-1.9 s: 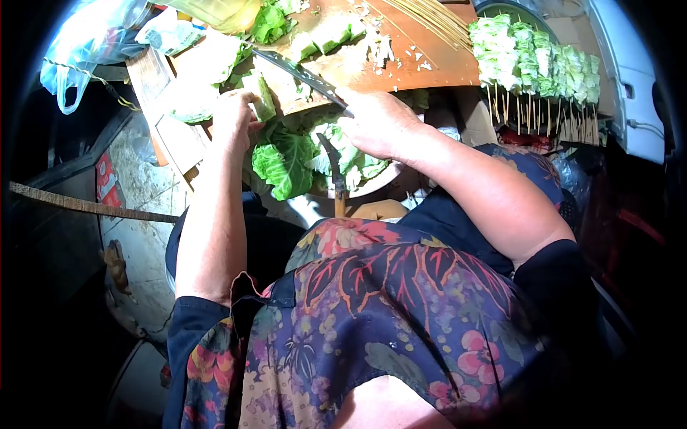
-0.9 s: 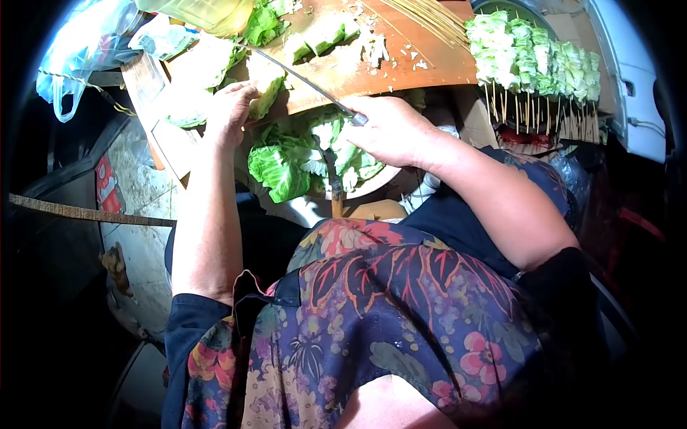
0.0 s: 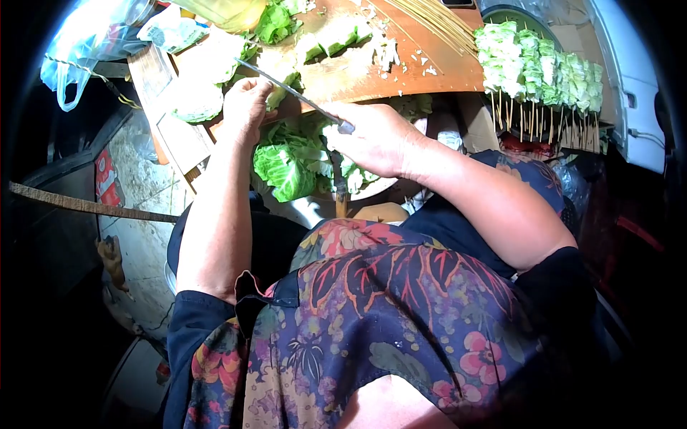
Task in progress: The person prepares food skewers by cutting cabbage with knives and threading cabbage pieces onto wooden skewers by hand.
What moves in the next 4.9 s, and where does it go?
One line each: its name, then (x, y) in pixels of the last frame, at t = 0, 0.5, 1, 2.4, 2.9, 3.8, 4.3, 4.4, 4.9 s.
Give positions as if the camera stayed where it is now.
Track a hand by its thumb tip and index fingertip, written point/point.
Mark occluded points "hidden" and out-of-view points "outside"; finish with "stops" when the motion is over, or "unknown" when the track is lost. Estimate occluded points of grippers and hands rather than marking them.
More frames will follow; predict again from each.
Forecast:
cleaver with wooden handle: (301, 98) (300, 96) (298, 91) (296, 108) (292, 101) (289, 100) (283, 101) (279, 106) (345, 143)
pale cabbage chunk: hidden hidden hidden hidden hidden hidden (251, 102) (235, 105) (262, 69)
left hand: (270, 82)/(270, 83) (271, 77)/(273, 79) (274, 79)/(274, 83) (263, 87)/(258, 90) (264, 89)/(261, 89) (269, 90)/(266, 90) (265, 105)/(257, 106) (234, 103)/(223, 106) (254, 76)/(250, 71)
right hand: (334, 137)/(325, 111) (334, 131)/(334, 127) (330, 125)/(328, 113) (330, 147)/(322, 128) (324, 137)/(323, 131) (324, 129)/(326, 129) (327, 132)/(329, 133) (327, 135)/(327, 138) (383, 160)/(370, 146)

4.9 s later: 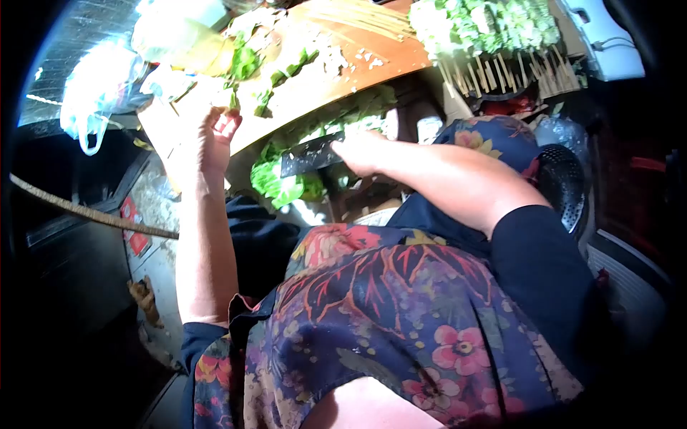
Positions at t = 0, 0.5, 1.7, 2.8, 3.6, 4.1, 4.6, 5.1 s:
wooden skewer: hidden (350, 37) (253, 98) (249, 97) (235, 76) (254, 78) (247, 69) (244, 79)
pale cabbage chunk: (222, 101) (248, 72) (215, 86) (226, 75) (245, 78) (267, 82) (262, 73) (259, 84)
left hand: (216, 108)/(215, 104) (242, 78)/(249, 78) (219, 86)/(218, 86) (220, 82)/(219, 74) (233, 79)/(233, 72) (262, 87)/(264, 81) (238, 112)/(236, 104) (253, 114)/(252, 117)
right hand: (354, 160)/(341, 150) (354, 51)/(360, 49) (296, 115)/(295, 114) (272, 118)/(276, 126) (262, 97)/(268, 113) (279, 92)/(283, 107) (273, 79)/(274, 95) (272, 91)/(276, 108)

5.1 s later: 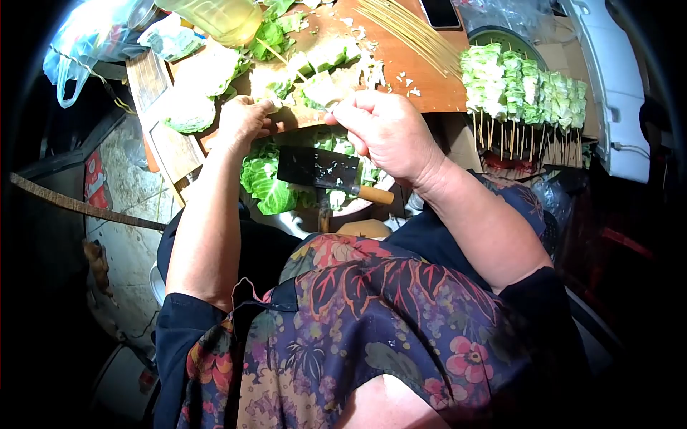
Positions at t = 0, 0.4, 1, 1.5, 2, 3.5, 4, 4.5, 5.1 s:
wooden skewer: (304, 78) (280, 118) (273, 113) (284, 101) (297, 91) (317, 75) (316, 80) (296, 99) (295, 99)
pale cabbage chunk: (321, 91) (297, 131) (294, 130) (301, 117) (312, 107) (331, 92) (329, 97) (314, 116) (313, 116)
leafy green cabbage chunk: (265, 101) (226, 82) (226, 77) (268, 78) (294, 89) (314, 72) (313, 76) (293, 96) (293, 95)
light green cabbage chunk: hidden hidden hidden hidden hidden (266, 78) (273, 77) (239, 61) (242, 56)
left hand: (272, 104)/(266, 106) (227, 87)/(222, 85) (228, 82)/(216, 66) (250, 80)/(251, 71) (289, 90)/(284, 76) (276, 84)/(276, 84) (276, 73)/(267, 67) (236, 66)/(229, 64) (237, 59)/(234, 49)
right hand: (338, 109)/(331, 125) (317, 143)/(317, 157) (311, 140)/(315, 157) (318, 138)/(320, 153) (323, 122)/(325, 135) (358, 106)/(361, 119) (356, 110)/(359, 125) (339, 128)/(348, 142) (335, 130)/(343, 141)

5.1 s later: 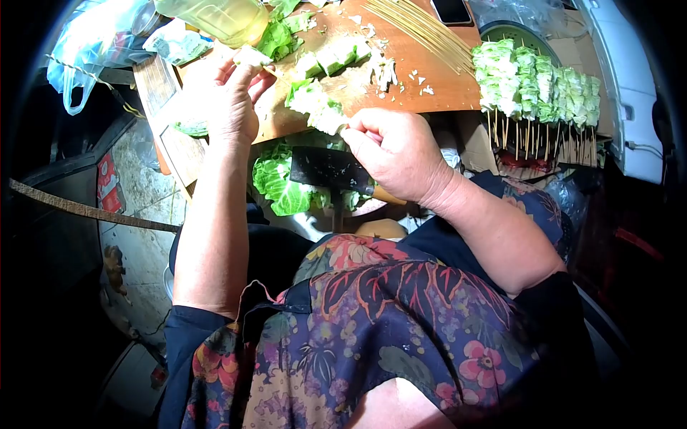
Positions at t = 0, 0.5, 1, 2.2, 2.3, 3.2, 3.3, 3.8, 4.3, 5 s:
wooden skewer: (308, 102) (315, 100) (323, 91) (300, 115) (302, 116) (352, 60) (354, 58) (329, 88) (313, 102) (314, 98)
pale cabbage chunk: (327, 119) (333, 120) (337, 110) (314, 132) (316, 132) (368, 81) (368, 79) (349, 107) (335, 121) (336, 125)
leafy green cabbage chunk: (306, 99) (313, 97) (321, 88) (298, 113) (300, 113) (353, 60) (354, 59) (332, 90) (316, 103) (318, 103)
light green cabbage chunk: (252, 58) (273, 59) (303, 62) (281, 94) (283, 94) (337, 37) (339, 37) (312, 69) (292, 84) (297, 78)
green and white cabbage chunk: hidden hidden hidden (308, 67) (308, 67) (301, 66) (301, 67) (275, 57) (256, 57) (273, 52)
left hand: (247, 62)/(244, 51) (257, 56)/(261, 44) (287, 62)/(287, 54) (266, 81)/(287, 79) (271, 82)/(291, 81) (305, 66)/(294, 64) (305, 71)/(299, 72) (279, 56)/(275, 57) (258, 64)/(249, 59) (263, 59)/(264, 47)
right hand: (350, 134)/(358, 144) (359, 137)/(367, 148) (355, 128)/(361, 136) (338, 149)/(336, 157) (339, 148)/(339, 157) (386, 94)/(377, 111) (387, 94)/(378, 111) (366, 118)/(363, 136) (360, 137)/(353, 151) (353, 135)/(350, 151)

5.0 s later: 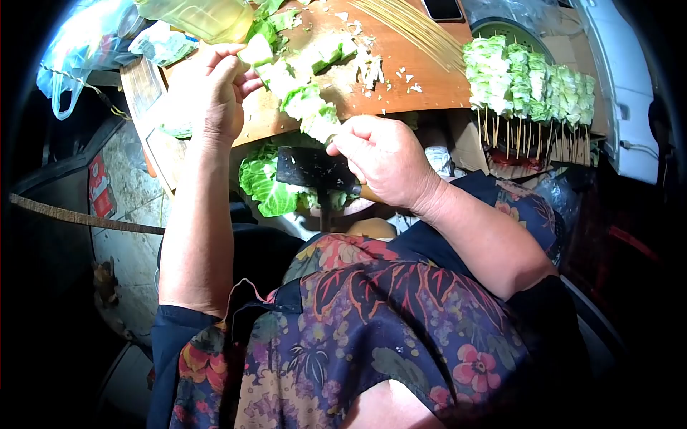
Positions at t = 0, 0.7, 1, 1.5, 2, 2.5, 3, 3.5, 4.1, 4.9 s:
wooden skewer: (297, 99) (284, 86) (272, 104) (298, 98) (438, 77) (578, 118) (557, 105) (546, 94) stops
pale cabbage chunk: (320, 125) (310, 112) (298, 130) (327, 122) (424, 86) (570, 124) (551, 113) (541, 101) (562, 128) hidden
leafy green cabbage chunk: (302, 103) (280, 90) (269, 112) (300, 111) (475, 101) (592, 133) (567, 115) (556, 102) (566, 116) hidden
light green cabbage chunk: (279, 78) (255, 68) (248, 93) (274, 94) (473, 72) (598, 121) (570, 103) (559, 89) (569, 104) hidden
green and white cabbage chunk: (257, 51) (252, 48) (239, 72) (255, 65) (459, 37) (599, 103) (571, 88) (561, 77) (573, 94) hidden
left hand: (246, 59)/(247, 46) (228, 48)/(239, 43) (225, 57)/(257, 53) (230, 74)/(263, 73) (379, 362)/(371, 340) unknown
right hand: (338, 137)/(335, 153) (330, 131)/(326, 147) (313, 146)/(313, 156) (347, 142)/(352, 145) (443, 105)/(422, 118) (570, 138)/(559, 132) (552, 127)/(544, 122) (538, 112)/(534, 108) (558, 158)/(548, 156) (438, 120)/(435, 100)

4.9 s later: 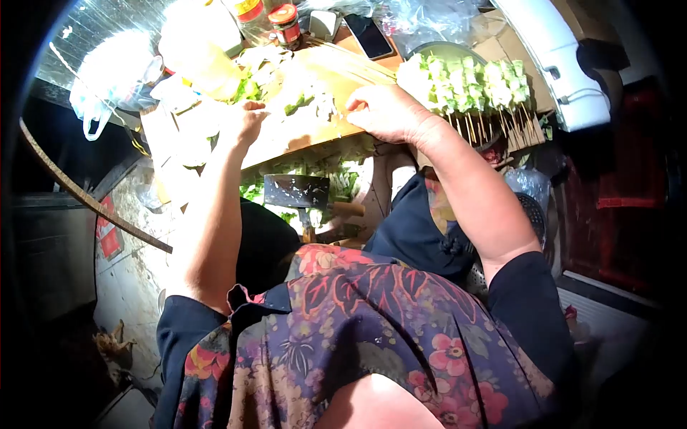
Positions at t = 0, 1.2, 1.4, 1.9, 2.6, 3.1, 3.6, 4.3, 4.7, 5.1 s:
wooden skewer: hidden (347, 75) (340, 76) (283, 86) (278, 91) (287, 85) (309, 51) (306, 64) stops
small cabbage chunk: (263, 107) (277, 92) (274, 79) (250, 71) (243, 70) (262, 66) (313, 55) (310, 63) stops
left hand: (267, 109)/(263, 109) (282, 92)/(278, 94) (280, 81)/(279, 80) (252, 77)/(247, 74) (247, 73)/(238, 68) (263, 70)/(258, 62) (280, 62)/(278, 46) (276, 96)/(309, 131) (277, 97)/(308, 116) (247, 82)/(276, 77)
right hand: (352, 117)/(354, 108) (364, 87)/(366, 85) (363, 88)/(363, 92) (307, 106)/(314, 107) (306, 113)/(305, 117) (307, 102)/(308, 109) (323, 68)/(320, 78) (320, 78)/(317, 89) (316, 80)/(318, 89) (316, 83)/(316, 91)

